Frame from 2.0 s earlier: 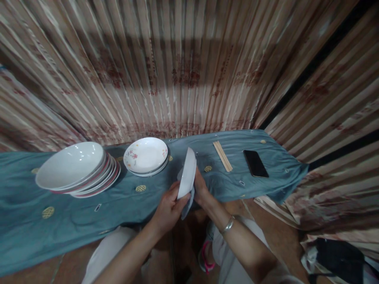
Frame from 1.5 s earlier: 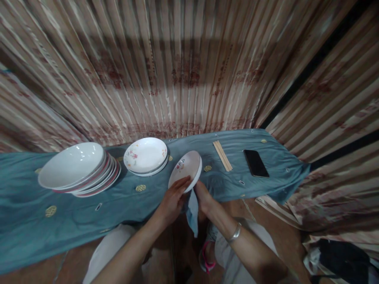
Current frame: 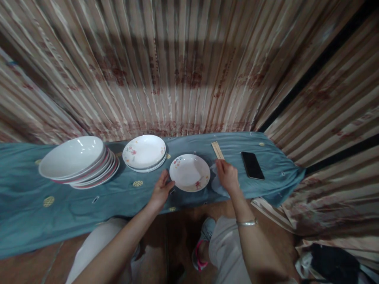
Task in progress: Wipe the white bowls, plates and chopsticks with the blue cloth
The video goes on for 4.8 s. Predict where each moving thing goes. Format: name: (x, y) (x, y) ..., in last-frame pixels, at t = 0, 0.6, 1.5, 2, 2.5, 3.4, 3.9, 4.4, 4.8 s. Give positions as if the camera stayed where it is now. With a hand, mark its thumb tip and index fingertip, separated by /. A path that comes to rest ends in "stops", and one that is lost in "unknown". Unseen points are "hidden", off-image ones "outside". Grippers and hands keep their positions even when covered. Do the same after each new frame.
white plate with flower pattern: (189, 173) (189, 173) (188, 172) (190, 171) (189, 174) (192, 161) (193, 150) (196, 147) (196, 148)
blue cloth: (219, 185) (205, 178) (183, 158) (168, 172) (205, 186) (212, 187) (200, 173) (199, 166) (199, 164)
left hand: (176, 181)/(168, 168) (179, 183)/(176, 171) (176, 185)/(175, 169) (169, 187)/(171, 174) (174, 177)/(173, 172) (183, 167)/(180, 164) (188, 158)/(183, 155) unknown
right hand: (216, 162)/(214, 164) (214, 173)/(209, 167) (186, 155)/(184, 154) (172, 178)/(164, 174) (201, 179)/(205, 185) (205, 172)/(203, 167) (204, 156)/(206, 152) (206, 152)/(207, 149) (207, 151)/(208, 149)

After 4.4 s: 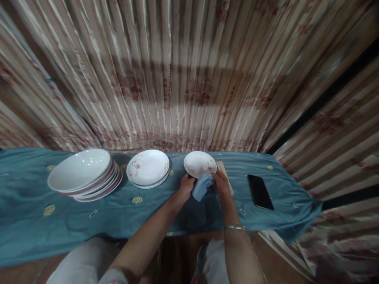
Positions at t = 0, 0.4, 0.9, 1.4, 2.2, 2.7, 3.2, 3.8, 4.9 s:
white plate with flower pattern: (148, 167) (148, 167) (148, 167) (148, 167) (148, 167) (148, 170) (148, 175) (143, 180) (156, 189)
blue cloth: (202, 186) (202, 185) (170, 193) (162, 198) (170, 189) (168, 191) (169, 198) (178, 189) (150, 186)
right hand: (211, 173)/(212, 169) (211, 172)/(212, 169) (189, 173)/(187, 172) (166, 184)/(165, 187) (170, 170)/(171, 169) (166, 172)/(168, 167) (171, 175)/(171, 170) (176, 172)/(180, 169) (142, 202)/(140, 197)

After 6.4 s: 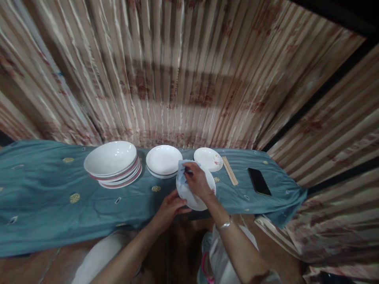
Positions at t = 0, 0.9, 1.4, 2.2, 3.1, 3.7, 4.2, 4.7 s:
white plate with flower pattern: (196, 185) (180, 173) (182, 174) (193, 188) (177, 170) (171, 164) (177, 167) (181, 175)
blue cloth: (184, 173) (188, 182) (184, 194) (183, 171) (188, 174) (179, 177) (187, 174) (193, 173)
left hand: (189, 200)/(189, 191) (176, 191)/(173, 176) (177, 191)/(175, 181) (186, 203)/(186, 190) (174, 191)/(169, 175) (170, 186)/(164, 171) (171, 187)/(168, 174) (163, 182)/(168, 176)
right hand: (187, 174)/(181, 165) (192, 182)/(187, 177) (183, 192)/(171, 187) (188, 167)/(182, 162) (193, 169)/(195, 176) (184, 174)/(186, 181) (189, 170)/(188, 174) (196, 170)/(196, 174)

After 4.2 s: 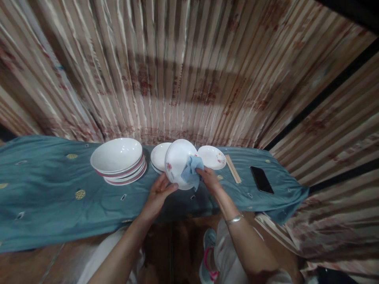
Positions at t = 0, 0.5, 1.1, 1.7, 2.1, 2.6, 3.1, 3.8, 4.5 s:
white plate with flower pattern: (182, 164) (187, 173) (185, 173) (177, 160) (176, 162) (189, 172) (198, 177) (192, 170) (197, 175)
blue cloth: (192, 171) (198, 171) (197, 168) (181, 178) (184, 175) (196, 170) (193, 164) (186, 185) (205, 172)
left hand: (179, 184)/(174, 171) (171, 179)/(174, 174) (176, 184)/(179, 179) (172, 181)/(170, 170) (171, 180)/(170, 171) (182, 187)/(183, 179) (189, 189)/(190, 183) (184, 185)/(184, 180) (190, 187)/(190, 181)
right hand: (195, 168)/(193, 172) (202, 167)/(201, 172) (200, 166)/(199, 171) (183, 178)/(184, 185) (189, 174)/(195, 165) (202, 169)/(198, 164) (192, 172)/(190, 158) (189, 194)/(182, 192) (209, 177)/(202, 175)

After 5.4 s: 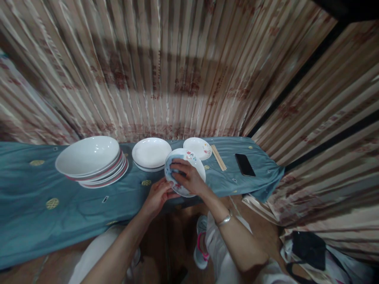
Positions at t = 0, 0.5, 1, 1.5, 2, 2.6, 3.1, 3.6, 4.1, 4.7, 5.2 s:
white plate with flower pattern: (185, 172) (175, 167) (181, 172) (182, 173) (183, 174) (172, 167) (168, 163) (175, 165) (185, 168) (182, 178) (176, 175)
blue cloth: (172, 166) (175, 179) (181, 167) (169, 171) (177, 160) (181, 169) (165, 178) (165, 173) (200, 164) (201, 159) (173, 160)
left hand: (174, 182)/(176, 179) (167, 180)/(168, 176) (171, 183)/(173, 178) (172, 183)/(173, 181) (172, 184)/(174, 181) (164, 179)/(166, 173) (161, 177)/(162, 172) (163, 178)/(165, 172) (160, 171)/(159, 164) (164, 176)/(166, 172) (167, 177)/(167, 173)
right hand: (173, 174)/(168, 169) (177, 185)/(172, 184) (183, 168)/(179, 164) (171, 175)/(165, 169) (179, 168)/(173, 157) (183, 173)/(177, 167) (171, 183)/(163, 179) (171, 184)/(163, 176) (193, 166)/(190, 167) (198, 161)/(195, 162) (175, 178)/(170, 166)

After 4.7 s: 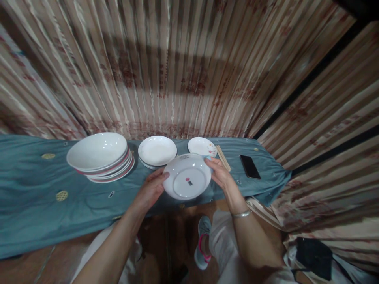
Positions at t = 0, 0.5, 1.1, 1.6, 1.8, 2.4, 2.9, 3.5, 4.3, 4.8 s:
white plate with flower pattern: (187, 177) (182, 173) (180, 176) (178, 169) (176, 166) (167, 160) (171, 161) (173, 163) (176, 163) (178, 168)
blue cloth: (207, 159) (180, 158) (186, 153) (196, 152) (196, 154) (180, 168) (174, 171) (186, 160) (172, 167) (186, 149)
left hand: (169, 173)/(172, 170) (173, 175)/(173, 171) (172, 175)/(172, 172) (166, 169)/(165, 167) (162, 166)/(161, 164) (155, 161)/(157, 158) (159, 163)/(160, 161) (163, 164)/(163, 161) (162, 167)/(161, 163) (169, 170)/(170, 166)
right hand: (204, 160)/(200, 161) (181, 176)/(177, 164) (188, 165)/(185, 153) (197, 161)/(198, 150) (194, 163)/(199, 152) (173, 183)/(183, 166) (163, 192)/(170, 170) (178, 176)/(183, 157) (163, 187)/(162, 168) (183, 163)/(183, 147)

